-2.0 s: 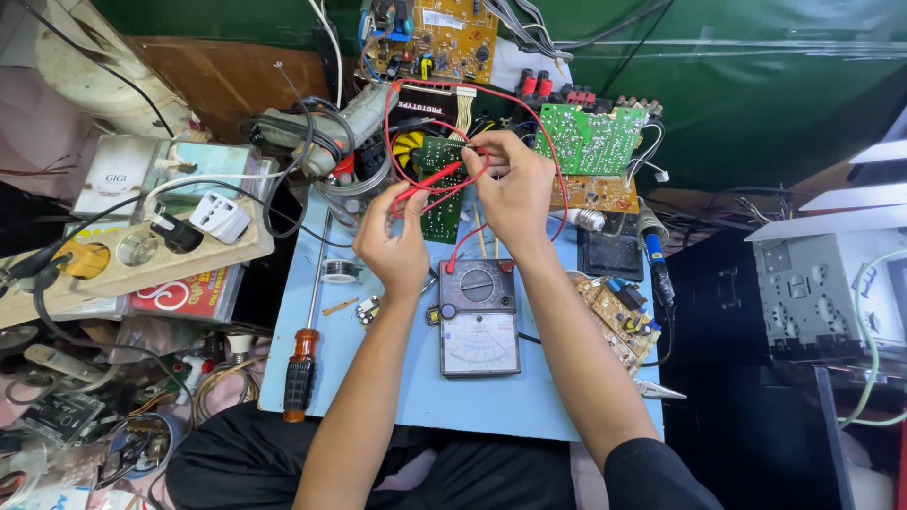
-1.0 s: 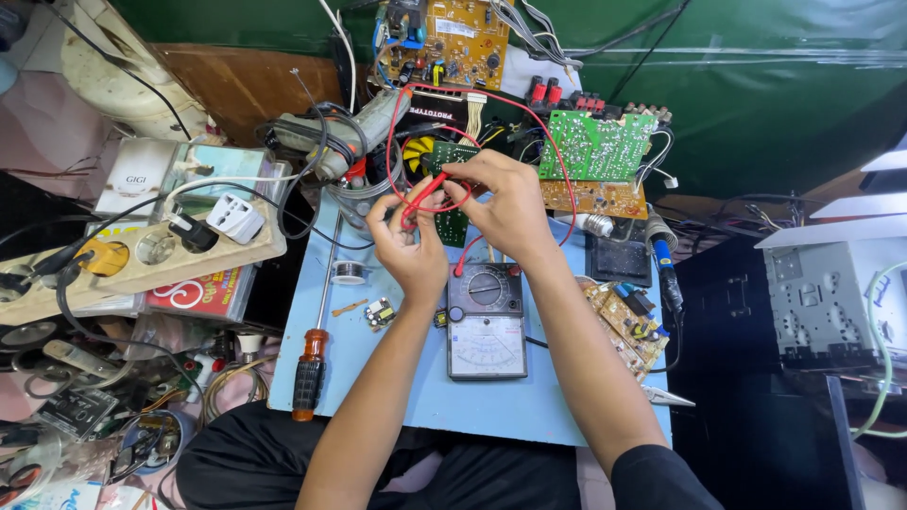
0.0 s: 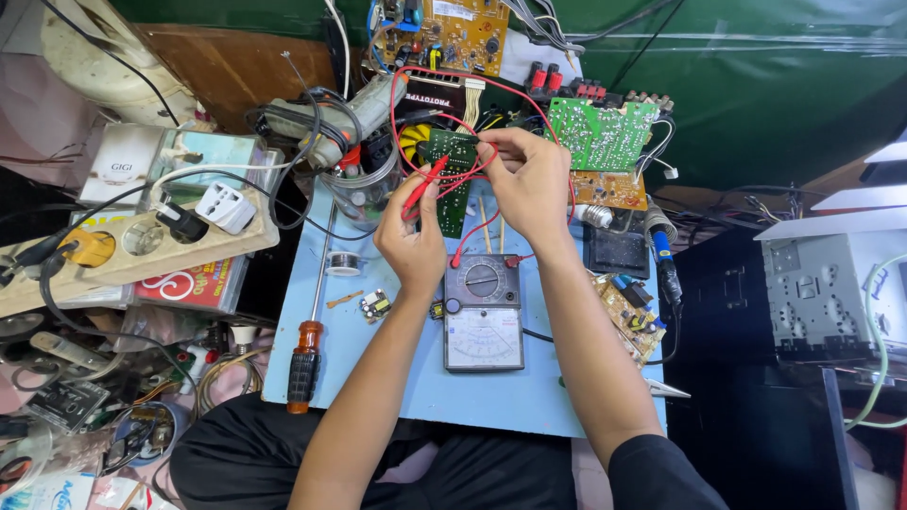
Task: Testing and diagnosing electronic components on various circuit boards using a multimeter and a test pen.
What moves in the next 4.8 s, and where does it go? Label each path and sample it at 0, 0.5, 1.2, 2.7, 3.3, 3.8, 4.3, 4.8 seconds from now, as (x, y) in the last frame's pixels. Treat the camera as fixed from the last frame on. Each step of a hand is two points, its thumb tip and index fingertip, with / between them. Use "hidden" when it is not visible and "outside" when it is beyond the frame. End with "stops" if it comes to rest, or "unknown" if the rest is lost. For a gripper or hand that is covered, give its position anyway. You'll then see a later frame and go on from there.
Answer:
left hand: (429, 183)/(425, 176) (430, 184)/(428, 176) (431, 185)/(432, 177) (439, 185)/(439, 176) stops

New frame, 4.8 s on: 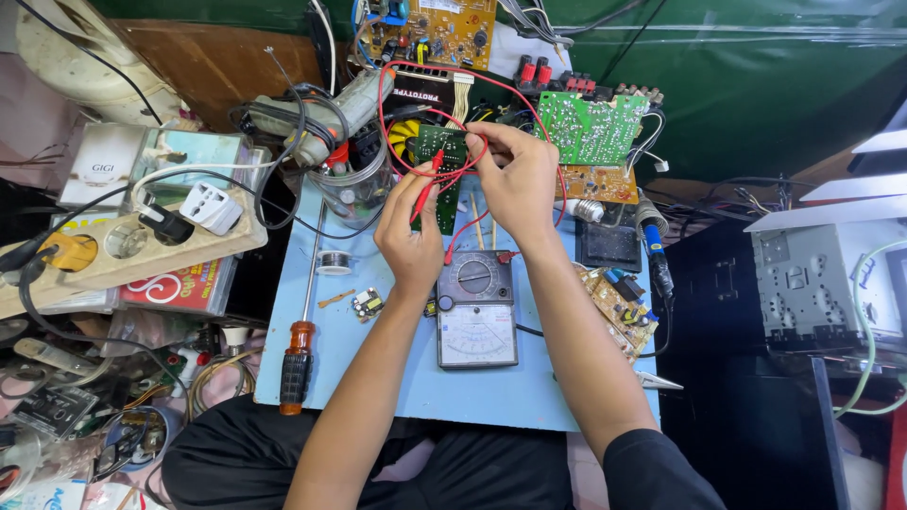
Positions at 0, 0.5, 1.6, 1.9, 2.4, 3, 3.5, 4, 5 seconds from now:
black test probe with red lead: (475, 136) (470, 135) (460, 132) (457, 136) (456, 131) (469, 135) (470, 141) (469, 138) (480, 131)
right hand: (474, 138)/(467, 130) (469, 136)/(462, 130) (455, 137)/(453, 128) (453, 142)/(451, 133) (455, 139)/(450, 132) (462, 138)/(467, 137) (459, 142)/(464, 139) (460, 142)/(463, 135) (473, 133)/(486, 122)

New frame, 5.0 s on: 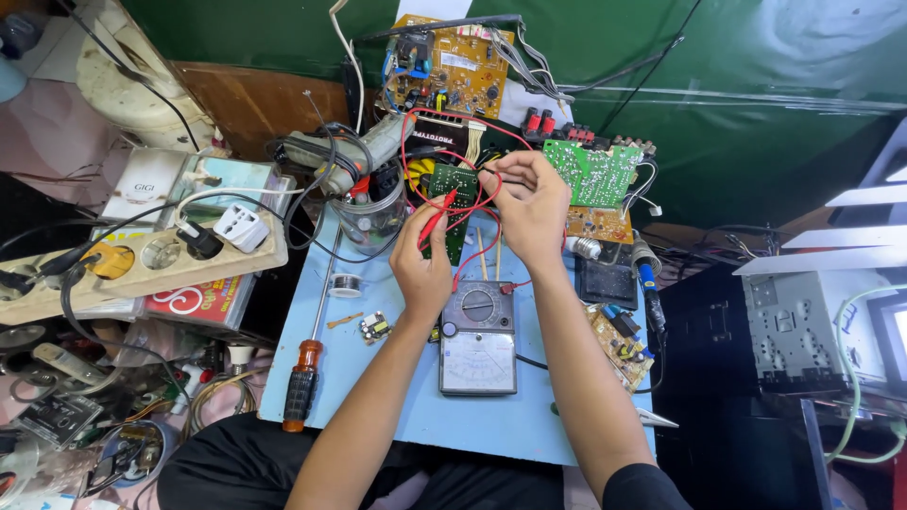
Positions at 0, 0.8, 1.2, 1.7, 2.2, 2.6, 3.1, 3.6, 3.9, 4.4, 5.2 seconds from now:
right hand: (484, 173)/(496, 164) (479, 180)/(485, 169) (478, 183)/(483, 169) (481, 181)/(488, 165) (474, 180)/(484, 167) (478, 175)/(487, 168) (475, 176)/(485, 172) (474, 176)/(484, 172) stops

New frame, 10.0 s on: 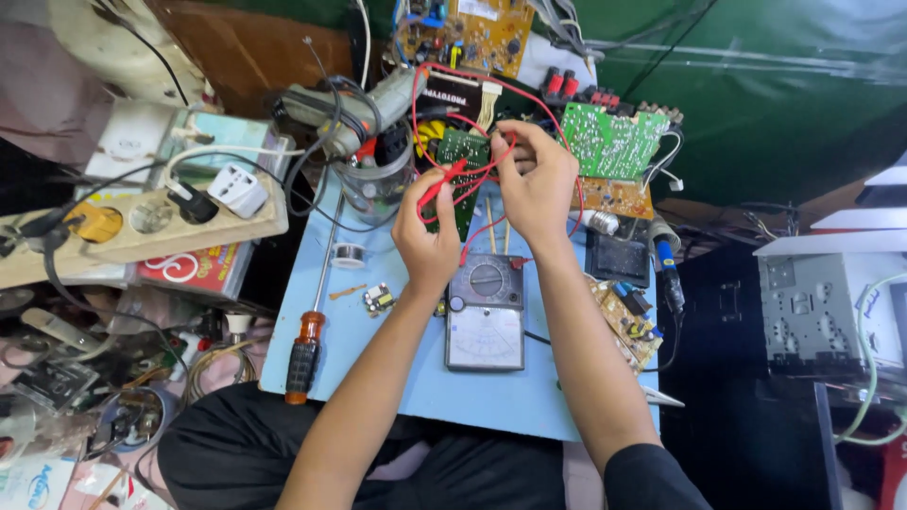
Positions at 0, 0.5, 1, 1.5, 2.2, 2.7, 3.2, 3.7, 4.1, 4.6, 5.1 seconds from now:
analog multimeter: (485, 313) (485, 313) (485, 313) (497, 318) (509, 333) (478, 282) (481, 251) (483, 302) (477, 288) stops
red test probe: (442, 181) (455, 204) (464, 194) (526, 120) (529, 111) (564, 98) (548, 106) (532, 114) (711, 86) (765, 90) (656, 130)
black test probe with red lead: (500, 136) (490, 165) (527, 157) (571, 148) (564, 134) (591, 132) (580, 134) (555, 134) (697, 162) (670, 133) (584, 133)
left hand: (442, 184)/(443, 177) (467, 197)/(466, 185) (503, 189)/(435, 124) (529, 301)/(477, 229) (547, 337)/(542, 230) (502, 300)/(580, 295) (526, 296)/(561, 310) (507, 359)/(526, 367) (503, 334)/(533, 346) (467, 356)/(529, 368) (596, 120)/(642, 100)
right hand: (498, 138)/(499, 127) (483, 174)/(475, 157) (503, 198)/(477, 176) (584, 123)/(574, 111) (585, 117)/(573, 105) (616, 111)/(610, 99) (592, 114)/(587, 110) (573, 114)/(568, 124) (783, 122)/(758, 115) (747, 111)/(751, 116) (596, 123)/(618, 123)

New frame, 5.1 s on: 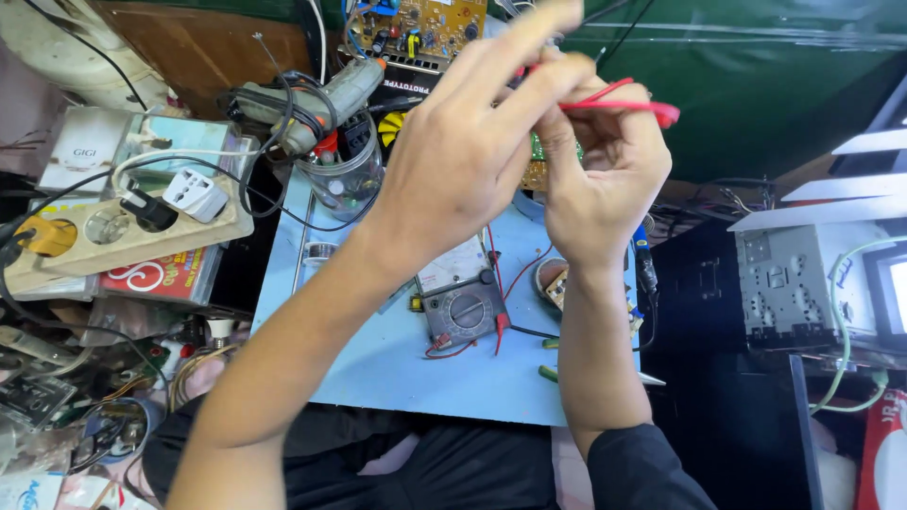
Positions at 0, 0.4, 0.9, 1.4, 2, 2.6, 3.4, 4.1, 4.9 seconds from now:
red test probe: (602, 105) (544, 86) (488, 101) (480, 127) (454, 120) (429, 126) (441, 130) stops
black test probe with red lead: (530, 113) (481, 117) hidden hidden hidden (464, 145) stops
left hand: (539, 99)/(582, 74) (502, 115)/(518, 81) (430, 136)/(436, 126) (439, 124)/(448, 122) (443, 145)/(454, 135) (411, 132)/(412, 130) (428, 132)/(430, 134) stops
right hand: (541, 101)/(563, 100) (502, 95)/(513, 100) (480, 119)/(482, 104) (476, 133)/(479, 109) (472, 114)/(462, 96) (458, 150)/(460, 148) stops

